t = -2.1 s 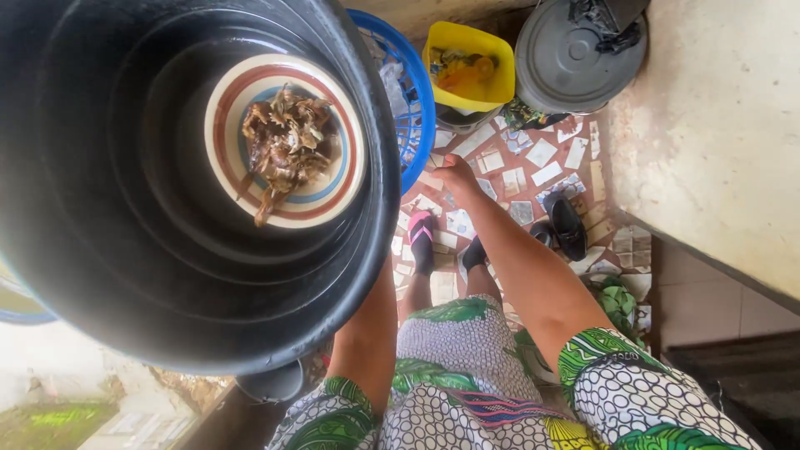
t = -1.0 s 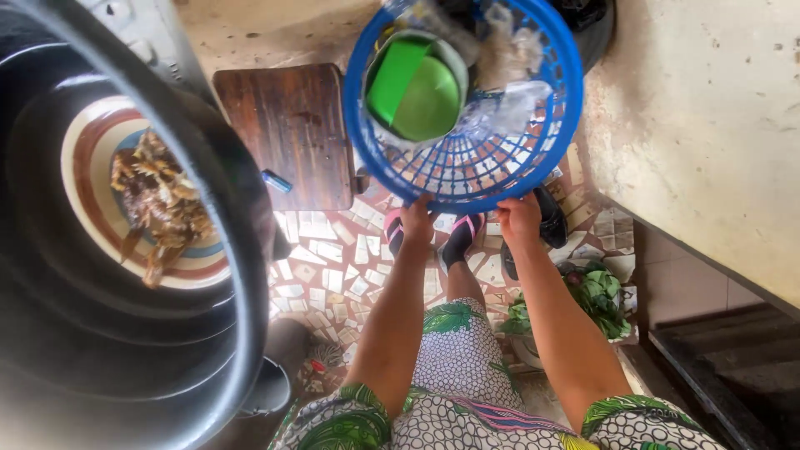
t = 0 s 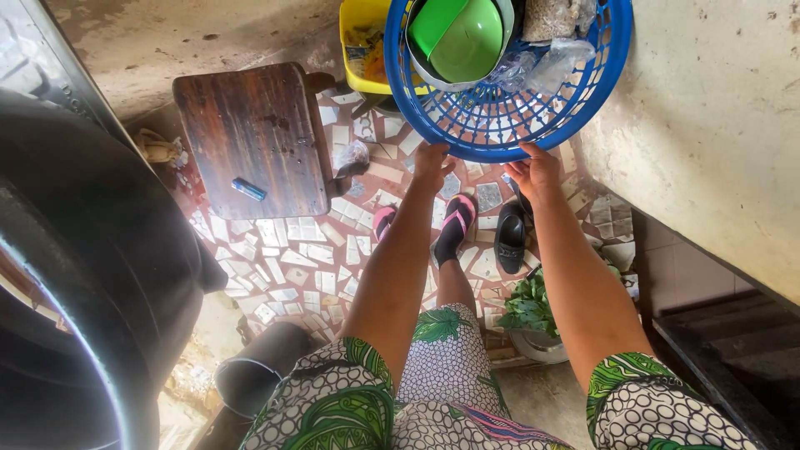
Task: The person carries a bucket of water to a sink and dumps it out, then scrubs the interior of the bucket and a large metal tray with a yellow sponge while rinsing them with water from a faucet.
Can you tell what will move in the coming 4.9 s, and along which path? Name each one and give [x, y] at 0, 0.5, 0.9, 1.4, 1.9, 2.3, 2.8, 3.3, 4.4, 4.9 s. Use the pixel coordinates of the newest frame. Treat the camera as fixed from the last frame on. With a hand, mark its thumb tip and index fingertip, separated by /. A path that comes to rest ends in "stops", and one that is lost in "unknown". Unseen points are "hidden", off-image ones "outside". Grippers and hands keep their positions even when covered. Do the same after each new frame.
brown wooden stool: [252, 141] [252, 141] [252, 141] [252, 141] [252, 141] [252, 141] [250, 152] [259, 205] [318, 403] [323, 435]
left hand: [446, 145]/[442, 136] [438, 159]/[437, 157] [411, 198]/[416, 186] [307, 317]/[311, 299] [268, 375]/[266, 362] [279, 316]/[281, 307] [271, 229]/[276, 230] [280, 267]/[280, 266] [361, 431]/[361, 425] outside
right hand: [523, 143]/[522, 143] [493, 172]/[494, 159] [418, 206]/[415, 197] [313, 319]/[308, 304] [276, 362]/[277, 355] [296, 286]/[298, 279] [313, 198]/[322, 191] [323, 263]/[325, 252] [313, 391]/[290, 384] [326, 412]/[304, 399]

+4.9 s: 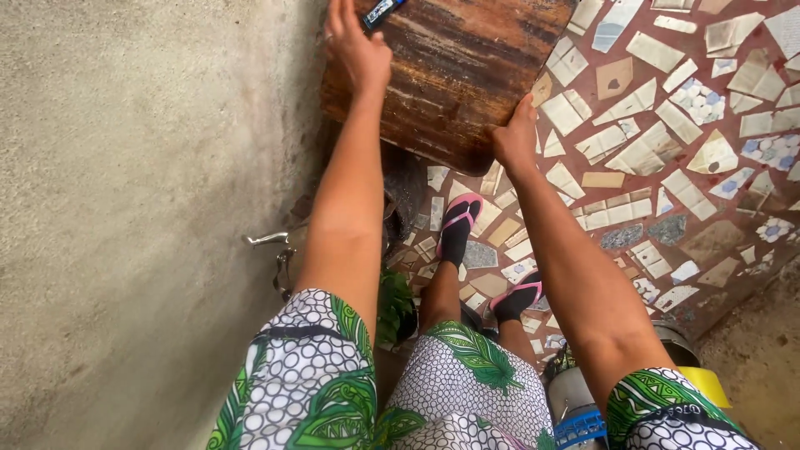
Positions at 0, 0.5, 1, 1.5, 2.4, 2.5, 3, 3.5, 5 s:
brown wooden stool: [448, 69] [457, 49] stops
small blue lighter: [381, 11] [456, 78] outside outside outside outside outside outside hidden
left hand: [374, 36]/outside [458, 84]/[447, 73] [775, 313]/[766, 286] outside outside outside outside outside unknown
right hand: [490, 131]/[533, 95] [518, 158]/[533, 134] outside outside outside outside outside outside outside

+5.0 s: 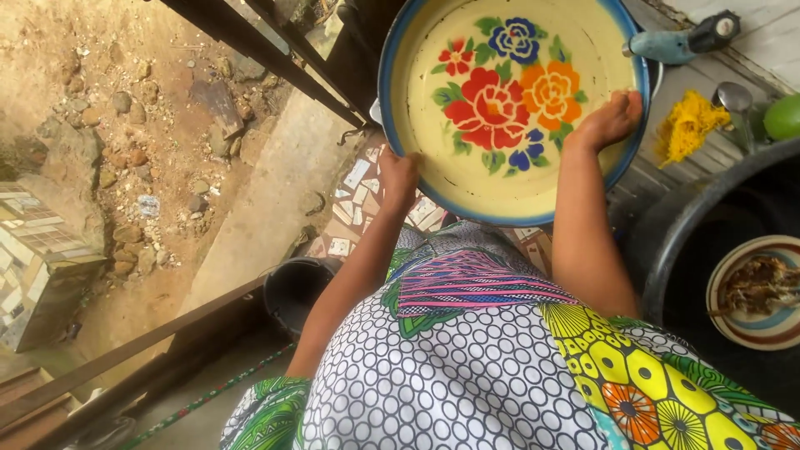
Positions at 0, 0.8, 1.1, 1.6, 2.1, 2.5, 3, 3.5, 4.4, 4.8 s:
round floral metal tray: [512, 94] [493, 73] [475, 48] [474, 55] [502, 47] [493, 61] [371, 100] [307, 243] [313, 405] [331, 407]
left hand: [418, 155]/[416, 140] [390, 111]/[392, 110] [381, 94]/[385, 84] [386, 72]/[385, 42] [465, 48]/outside [452, 65]/outside [260, 203]/[230, 173] [293, 338]/[282, 333] outside [381, 447]/[382, 441]
right hand: [624, 96]/[632, 89] [560, 40]/[594, 12] [437, 74]/[453, 15] [556, 125]/[595, 104] [489, 99]/[505, 95] [488, 101]/[503, 93] [496, 85]/[496, 72] [396, 165]/[395, 152] [296, 347]/[290, 346] [309, 364]/[304, 360]

